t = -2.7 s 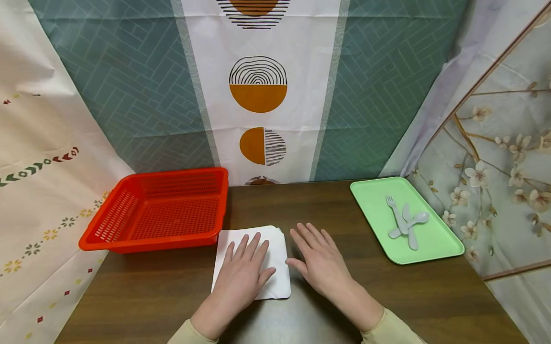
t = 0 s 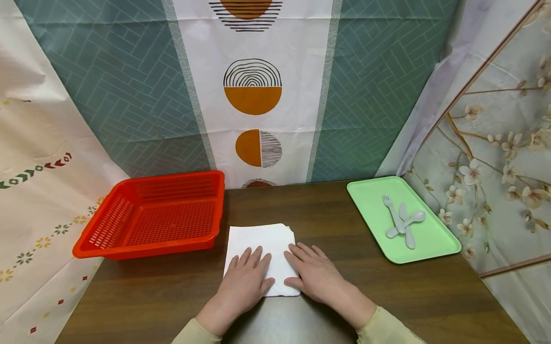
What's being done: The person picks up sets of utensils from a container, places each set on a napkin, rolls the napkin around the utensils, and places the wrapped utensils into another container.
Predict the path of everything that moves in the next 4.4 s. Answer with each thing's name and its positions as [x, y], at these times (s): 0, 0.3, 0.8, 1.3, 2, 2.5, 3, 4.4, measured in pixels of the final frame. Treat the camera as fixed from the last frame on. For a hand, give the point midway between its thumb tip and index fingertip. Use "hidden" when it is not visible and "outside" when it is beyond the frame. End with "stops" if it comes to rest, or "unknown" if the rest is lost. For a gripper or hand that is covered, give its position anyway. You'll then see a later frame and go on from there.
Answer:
white paper napkin: [263, 260] [267, 258] [272, 253] [272, 253] [274, 250] [278, 248] [282, 245] [292, 241]
left hand: [268, 270] [272, 267] [278, 263] [267, 270] [269, 272] [270, 266] [276, 263] [285, 257]
right hand: [283, 268] [287, 266] [292, 263] [282, 254] unknown

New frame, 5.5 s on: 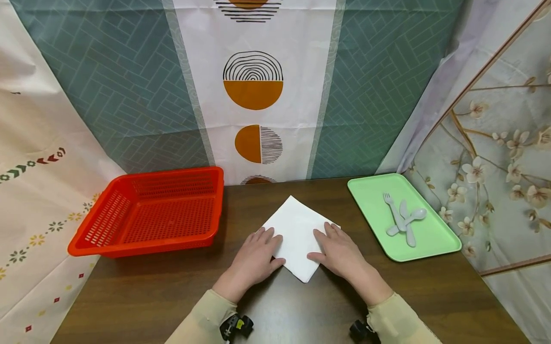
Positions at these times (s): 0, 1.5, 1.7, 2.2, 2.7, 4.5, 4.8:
left hand: [280, 251] [287, 255] stops
right hand: [311, 245] [332, 238] [339, 234] [357, 227] [369, 223] [399, 223] [400, 224]

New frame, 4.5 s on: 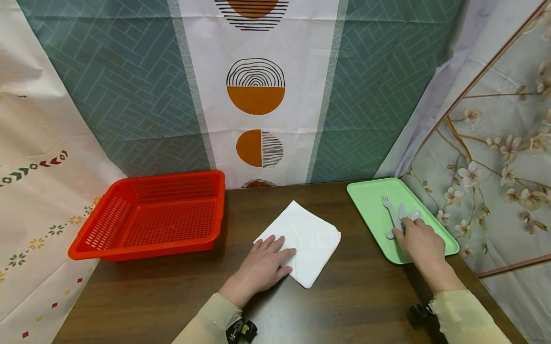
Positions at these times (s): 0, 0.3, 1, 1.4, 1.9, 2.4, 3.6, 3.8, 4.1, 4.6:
gray plastic fork: [393, 215] [393, 215] [390, 214] [389, 213] [388, 212] [383, 210] [342, 211] [333, 211] [321, 212] [304, 217]
right hand: [398, 227] [399, 227] [398, 227] [397, 228] [395, 226] [390, 221] [352, 224] [343, 225] [331, 227] [314, 233]

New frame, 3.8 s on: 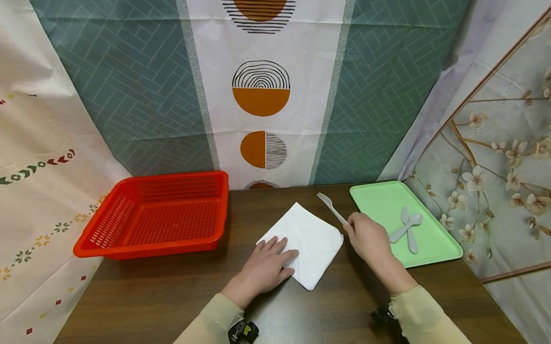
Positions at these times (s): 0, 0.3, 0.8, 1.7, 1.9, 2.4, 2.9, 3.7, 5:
gray plastic fork: [337, 213] [325, 214] [308, 219] [297, 225] stops
right hand: [346, 227] [334, 229] [316, 235] [305, 237] [305, 235] [304, 236] [302, 237] [298, 245] [293, 245]

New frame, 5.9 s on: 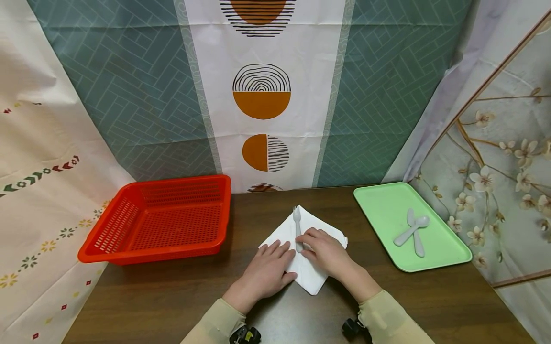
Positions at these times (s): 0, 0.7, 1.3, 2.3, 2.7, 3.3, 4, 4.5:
right hand: [297, 248] [304, 241] [321, 230] [358, 222] [373, 222] [387, 223] [395, 227] [396, 230]

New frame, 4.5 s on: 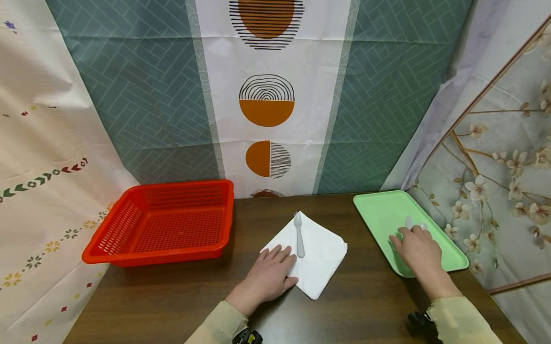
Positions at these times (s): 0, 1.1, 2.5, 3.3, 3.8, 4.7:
gray plastic knife: [409, 224] [409, 224] [410, 239] [407, 235] [410, 230] [404, 231]
gray plastic spoon: [422, 226] [422, 226] [422, 226] [403, 235] [406, 233] [397, 229]
right hand: [394, 236] [396, 238] [414, 240] [412, 240] [415, 237] [405, 234]

